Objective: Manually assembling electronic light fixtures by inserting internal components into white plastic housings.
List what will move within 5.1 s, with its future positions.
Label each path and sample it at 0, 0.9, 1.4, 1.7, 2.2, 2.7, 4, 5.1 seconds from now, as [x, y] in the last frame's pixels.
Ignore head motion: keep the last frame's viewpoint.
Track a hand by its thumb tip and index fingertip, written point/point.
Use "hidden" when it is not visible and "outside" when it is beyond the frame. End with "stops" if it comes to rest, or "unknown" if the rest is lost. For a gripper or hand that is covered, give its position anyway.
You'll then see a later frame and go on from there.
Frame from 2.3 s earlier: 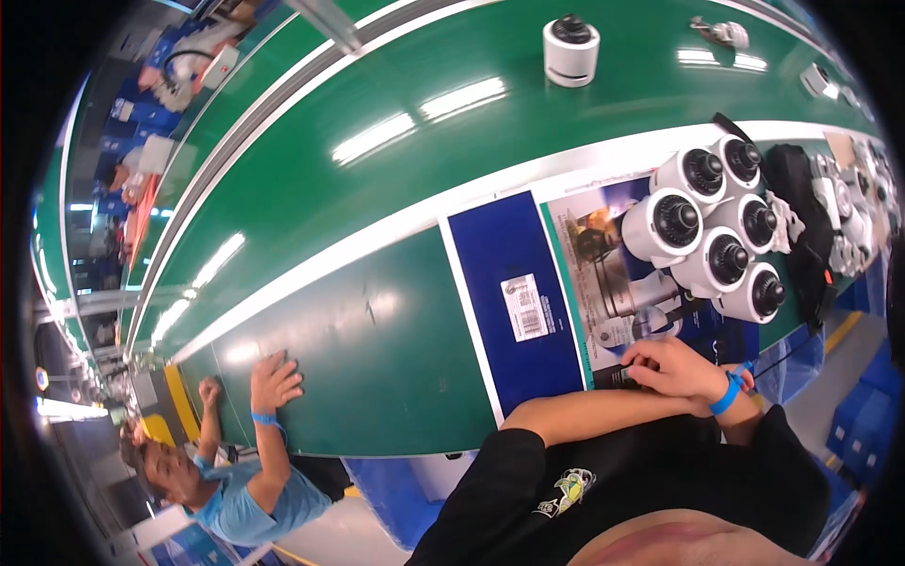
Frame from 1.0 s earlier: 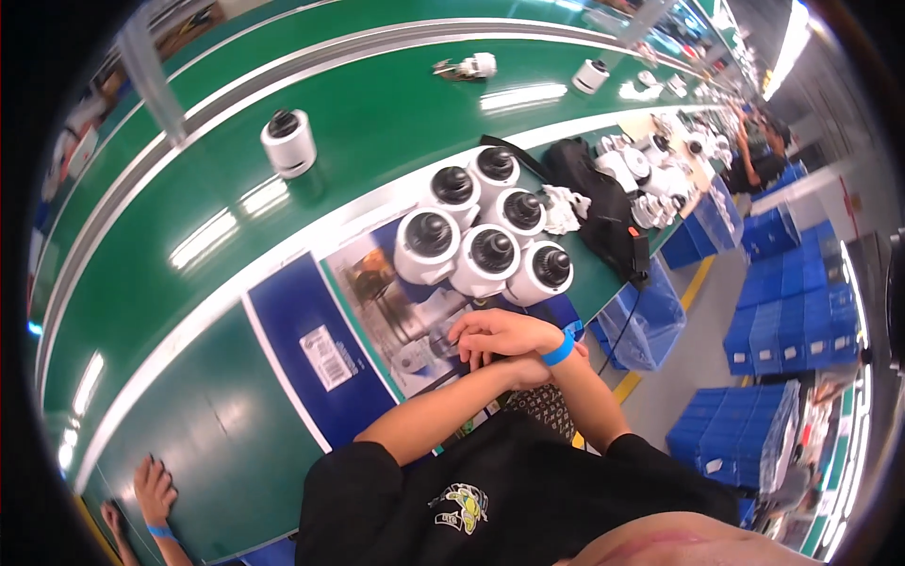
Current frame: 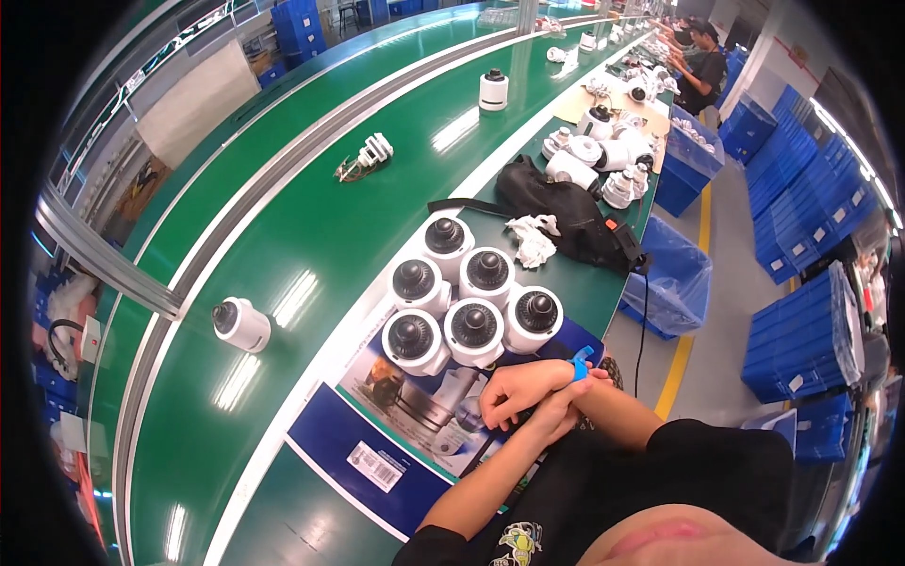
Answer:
white ribbed inner module with wired circuit boards: [369, 154] [369, 154] [369, 154] [369, 154] [323, 194] [255, 190] [473, 397] [454, 404]
white cylindrical housing with black cap: [414, 341] [414, 341] [414, 341] [414, 341] [414, 341] [414, 341] [414, 341] [348, 434]
left hand: [585, 381]/[591, 367] [577, 372]/[594, 367] [600, 406]/[598, 383] [534, 516]/[582, 466] [326, 214]/[297, 178] [265, 193]/[228, 194] [437, 403]/[383, 385] [363, 436]/[312, 418]
right hand: [491, 423]/[496, 428] [493, 418]/[499, 423] [520, 404]/[527, 410] [534, 406]/[538, 410] [530, 412]/[528, 416] [530, 408]/[530, 411] [507, 414]/[495, 402] [484, 461]/[481, 439]

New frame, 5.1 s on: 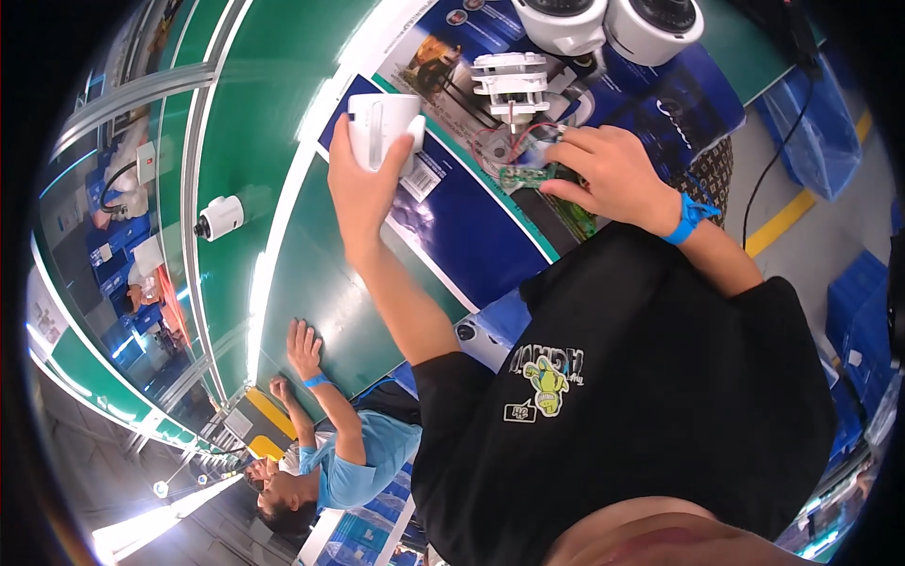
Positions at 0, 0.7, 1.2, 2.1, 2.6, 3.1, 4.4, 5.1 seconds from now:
white ribbed inner module with wired circuit boards: [512, 88] [520, 104] [515, 99] [503, 112] [497, 119] [502, 132] [526, 78] [525, 87]
white cylindrical housing with black cap: [385, 133] [397, 127] [422, 144] [430, 141] [432, 138] [431, 136] [454, 134] [456, 137]
left hand: [400, 134]/[344, 120] [432, 151]/[350, 117] [444, 178]/[389, 117] [450, 181]/[399, 115] [449, 179]/[399, 114] [451, 179]/[398, 113] [470, 178]/[423, 106] [471, 173]/[424, 105]
right hand: [551, 187]/[554, 157] [631, 120]/[634, 100] [565, 147]/[565, 133] [498, 79]/[506, 69] [501, 87]/[486, 85] [475, 93]/[470, 86] [520, 158]/[521, 142] [510, 182]/[505, 168]

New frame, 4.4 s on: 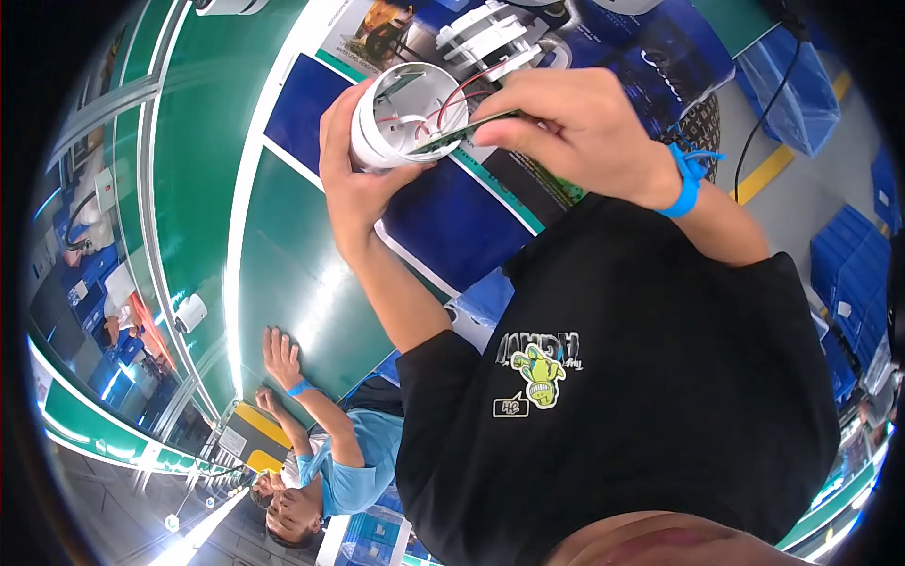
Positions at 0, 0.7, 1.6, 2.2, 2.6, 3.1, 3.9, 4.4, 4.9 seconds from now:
white ribbed inner module with wired circuit boards: [489, 45] [488, 56] [477, 26] [471, 8] [474, 38] [499, 96] [495, 120] [480, 110] [442, 73]
left hand: [432, 164]/[372, 91] [432, 159]/[372, 90] [441, 155]/[378, 83] [434, 150]/[381, 76] [439, 143]/[377, 79] [415, 154]/[351, 101] [423, 146]/[348, 104] [434, 151]/[369, 104] [450, 134]/[375, 85]
right hand: [487, 141]/[487, 121] [477, 168]/[470, 152] [467, 119]/[450, 86] [459, 119]/[450, 103] [459, 27]/outside [527, 84]/[455, 46] [508, 166]/[513, 75] [535, 124]/[469, 87] [495, 108]/[421, 54]

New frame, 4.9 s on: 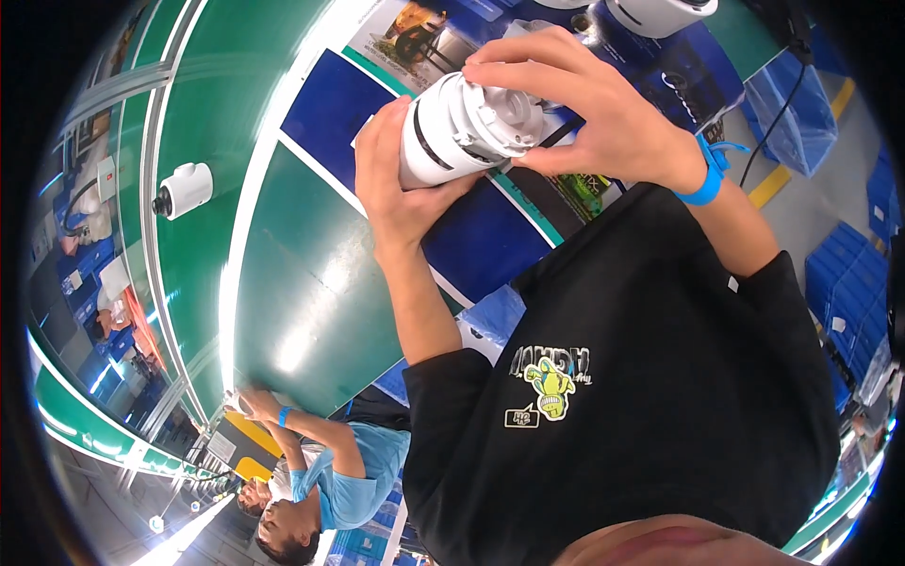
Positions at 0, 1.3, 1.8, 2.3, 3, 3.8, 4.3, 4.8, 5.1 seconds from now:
white ribbed inner module with wired circuit boards: [495, 116] [502, 162] [501, 148] [528, 152] [530, 141] [481, 176] [494, 145] hidden hidden
white cylindrical housing with black cap: [438, 139] [421, 181] [442, 169] [456, 160] [473, 166] [472, 175] [487, 151] [517, 110] [461, 45]
left hand: [483, 172]/[419, 116] [483, 204]/[393, 147] [485, 185]/[425, 125] [498, 170]/[433, 141] [517, 186]/[449, 136] [485, 208]/[468, 104] [531, 221]/[496, 85] [592, 149]/[470, 40] [493, 56]/[383, 15]
right hand: [538, 156]/[482, 95] [533, 136]/[487, 144] [543, 162]/[474, 144] [554, 187]/[527, 122] [554, 182]/[516, 101] [502, 238]/[460, 94] [492, 209]/[466, 73] [556, 33]/[460, 66] [517, 51]/[474, 57]

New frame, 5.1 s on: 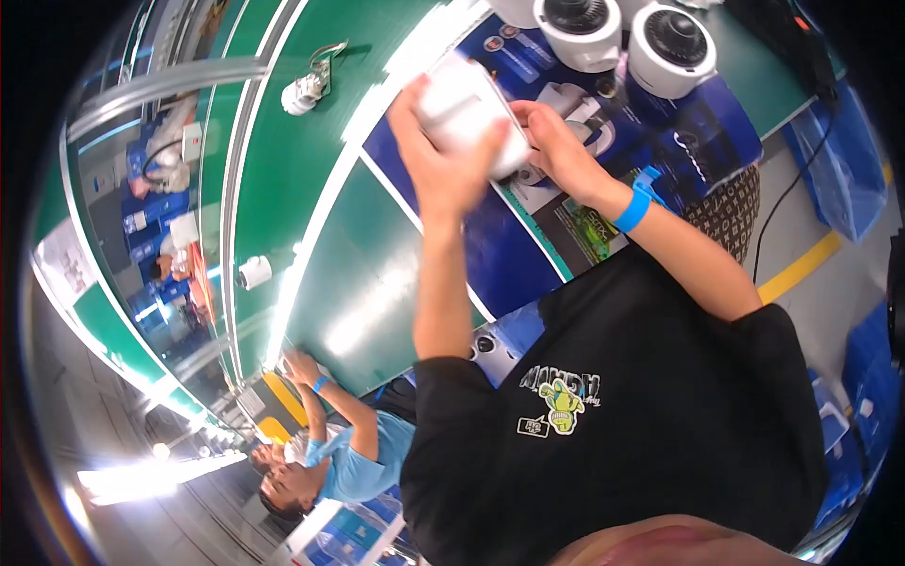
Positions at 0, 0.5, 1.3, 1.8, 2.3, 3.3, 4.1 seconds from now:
white cylindrical housing with black cap: [470, 116] outside [383, 44] [329, 19] [195, 217] stops
white cylindrical housing with black cap: hidden outside outside outside outside [532, 144] [526, 161]
left hand: [504, 119]/[421, 78] outside [415, 49]/[362, 43] [379, 25]/[333, 24] outside [487, 126]/[506, 108] [527, 151]/[518, 117]
right hand: [532, 110]/[505, 109] [530, 143]/[516, 130] [533, 147]/[517, 137] [541, 144]/[526, 132] [529, 138]/[515, 131] [527, 191]/[538, 111] [525, 196]/[535, 115]

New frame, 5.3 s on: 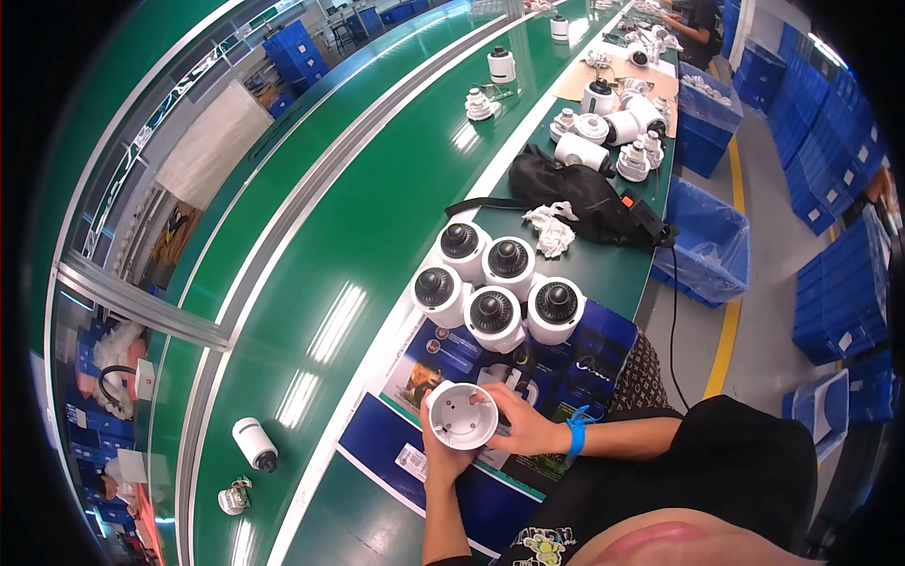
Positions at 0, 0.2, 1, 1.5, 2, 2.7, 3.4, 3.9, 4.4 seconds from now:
right hand: [483, 442]/[472, 399] [484, 439]/[473, 398] [482, 438]/[477, 390] [482, 434]/[476, 387] [484, 437]/[477, 383] [483, 439]/[482, 371] [479, 440]/[489, 366] [480, 439]/[483, 374] [480, 439]/[482, 377]

